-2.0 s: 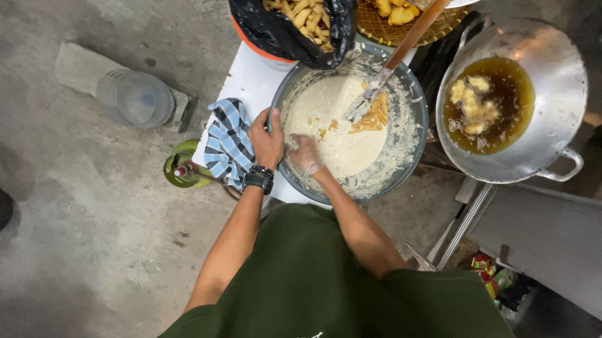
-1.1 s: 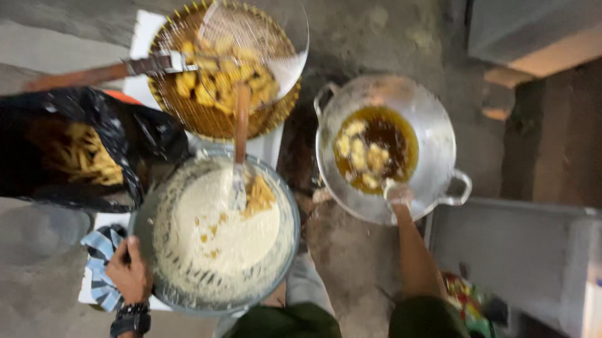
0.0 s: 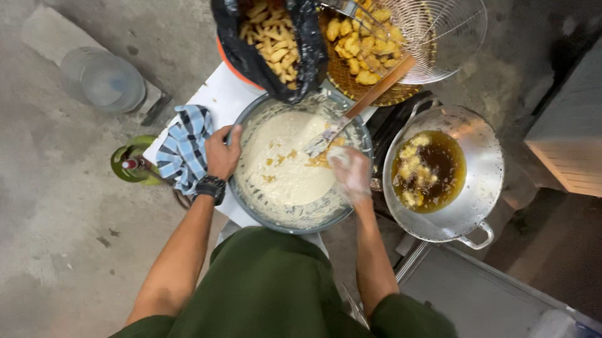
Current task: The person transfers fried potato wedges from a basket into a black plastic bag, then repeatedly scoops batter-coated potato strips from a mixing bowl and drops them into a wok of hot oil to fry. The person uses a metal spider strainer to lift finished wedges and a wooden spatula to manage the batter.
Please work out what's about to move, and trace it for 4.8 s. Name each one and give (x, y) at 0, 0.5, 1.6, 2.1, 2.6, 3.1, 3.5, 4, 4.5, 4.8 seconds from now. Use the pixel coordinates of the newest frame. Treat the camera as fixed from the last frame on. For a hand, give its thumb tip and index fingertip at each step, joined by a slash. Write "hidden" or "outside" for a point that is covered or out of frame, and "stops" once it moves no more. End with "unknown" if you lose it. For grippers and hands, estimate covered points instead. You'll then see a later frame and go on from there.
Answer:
batter-coated potato strips: hidden (329, 143) (270, 123) (252, 160) (251, 157) (264, 156) (386, 197) (423, 216) (419, 210) hidden
left hand: (238, 127)/(234, 128) (231, 117)/(230, 121) (226, 113)/(225, 118) (225, 112)/(225, 117) (231, 110)/(228, 115) (231, 112)/(232, 118) (236, 121)/(231, 129) (250, 124)/(240, 143) (251, 124)/(241, 141) (244, 123)/(237, 132)
right hand: (343, 159)/(341, 156) (326, 147)/(332, 139) (265, 127)/(263, 127) (251, 165)/(250, 153) (245, 160)/(249, 152) (279, 151)/(265, 146) (385, 200)/(383, 194) (424, 213)/(429, 217) (438, 213)/(434, 215) (464, 200)/(462, 195)

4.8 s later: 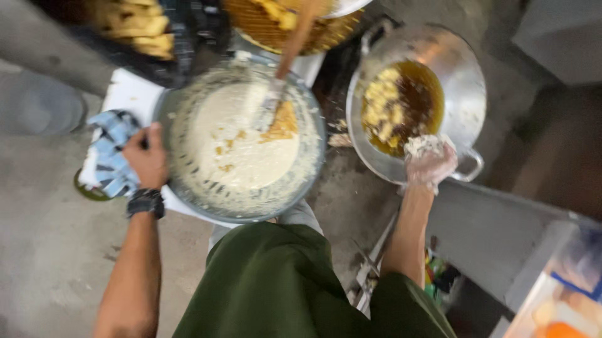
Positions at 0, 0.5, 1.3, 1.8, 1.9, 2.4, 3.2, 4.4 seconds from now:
batter-coated potato strips: hidden hidden (213, 116) (188, 155) (189, 158) (183, 149) (406, 163) hidden
left hand: (153, 124)/(154, 134) (120, 129)/(123, 133) (110, 126)/(118, 131) (106, 124)/(116, 129) (107, 124)/(117, 129) (112, 121)/(122, 126) (152, 133)/(155, 153) (153, 135)/(154, 142)
right hand: (438, 137)/(436, 130) (246, 129)/(242, 125) (206, 123)/(211, 109) (186, 159)/(181, 149) (190, 160)/(186, 149) (177, 154)/(179, 145) (408, 154)/(408, 155) (428, 147)/(421, 143)

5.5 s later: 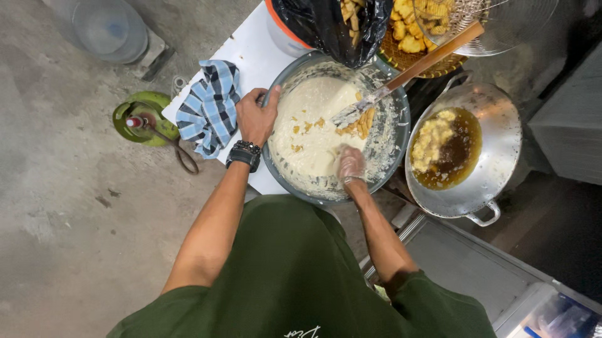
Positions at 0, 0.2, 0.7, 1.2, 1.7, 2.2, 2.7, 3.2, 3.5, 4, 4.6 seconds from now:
batter-coated potato strips: (342, 152) (326, 154) (294, 161) (289, 155) (288, 154) (398, 181) (445, 205) (438, 205) hidden hidden hidden
left hand: (278, 88)/(266, 94) (277, 88)/(266, 94) (278, 87)/(266, 94) (276, 87)/(266, 94) (277, 85)/(265, 92) (272, 102)/(265, 110) (293, 106)/(278, 128) (293, 108)/(279, 128) (291, 106)/(275, 126) (278, 101)/(267, 119) (282, 86)/(271, 93)
right hand: (342, 154)/(342, 150) (323, 156)/(321, 152) (294, 167)/(291, 168) (288, 157)/(284, 148) (284, 162)/(283, 153) (404, 191)/(402, 181) (451, 205)/(453, 207) (459, 208)/(456, 210) (496, 217)/(490, 215) (343, 176)/(349, 168) (357, 143)/(361, 133)

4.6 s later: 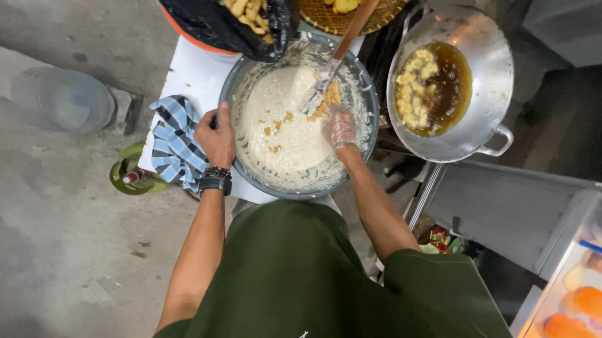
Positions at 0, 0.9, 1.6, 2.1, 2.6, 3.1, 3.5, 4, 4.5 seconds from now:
batter-coated potato strips: (332, 113) (269, 80) (251, 136) (249, 131) (372, 132) (451, 136) (447, 137) hidden hidden
left hand: (224, 105)/(221, 114) (217, 99)/(217, 109) (218, 98)/(220, 109) (220, 100)/(219, 110) (231, 113)/(231, 122) (245, 115)/(245, 137) (242, 116)/(240, 140) (242, 112)/(240, 132) (230, 116)/(224, 124)
right hand: (330, 118)/(329, 107) (265, 83)/(261, 81) (249, 138)/(248, 133) (243, 135)/(246, 126) (381, 140)/(373, 130) (455, 130)/(455, 132) (453, 132)/(455, 136) (482, 127)/(483, 133) (358, 117)/(356, 108)

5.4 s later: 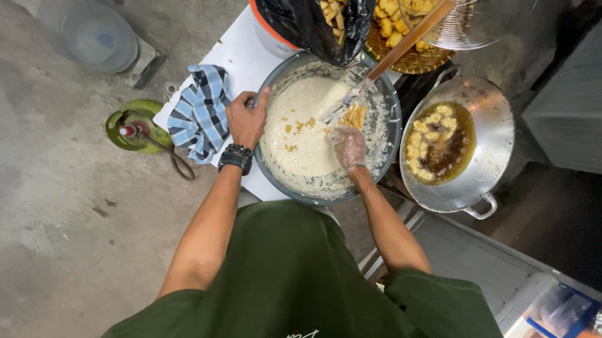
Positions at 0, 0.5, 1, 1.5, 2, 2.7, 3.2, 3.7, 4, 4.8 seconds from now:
batter-coated potato strips: (339, 137) (291, 158) (289, 161) (284, 159) (436, 180) (436, 199) hidden hidden hidden hidden
batter-coated potato strips: hidden hidden hidden hidden hidden hidden hidden hidden (343, 140) (285, 142)
left hand: (267, 89)/(256, 99) (265, 89)/(255, 98) (266, 87)/(255, 97) (266, 89)/(256, 99) (271, 101)/(263, 109) (286, 106)/(272, 127) (285, 104)/(274, 123) (284, 96)/(270, 103) (278, 96)/(265, 104) (276, 94)/(264, 102)
right hand: (335, 138)/(333, 135) (293, 162)/(289, 157) (283, 164)/(284, 156) (281, 164)/(281, 155) (435, 198)/(439, 179) (442, 196)/(444, 200) (487, 194)/(482, 195) (356, 146)/(353, 146) (333, 144)/(336, 146) (284, 142)/(282, 143)

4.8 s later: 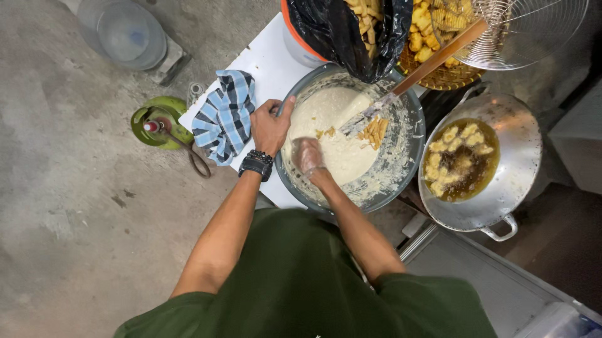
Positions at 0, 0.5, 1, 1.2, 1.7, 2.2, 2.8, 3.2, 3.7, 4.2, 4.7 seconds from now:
batter-coated potato strips: (300, 146) (296, 143) (296, 144) (348, 159) (477, 221) (461, 213) hidden hidden hidden hidden hidden
batter-coated potato strips: hidden hidden hidden hidden hidden hidden hidden hidden (385, 139) (330, 100) (303, 140)
left hand: (293, 98)/(280, 106) (294, 97)/(283, 105) (293, 96)/(281, 104) (292, 102)/(283, 106) (305, 115)/(294, 135) (306, 117)/(293, 136) (305, 112)/(294, 127) (302, 104)/(290, 109) (298, 103)/(287, 111) (298, 100)/(286, 107) (298, 98)/(287, 106)
right hand: (299, 146)/(296, 146) (293, 147)/(295, 136) (305, 144)/(302, 136) (366, 167)/(359, 151) (475, 220)/(476, 222) (472, 213)/(474, 219) (550, 225)/(543, 227) (396, 140)/(395, 132) (381, 135)/(389, 131) (325, 99)/(322, 99) (297, 142)/(299, 137)

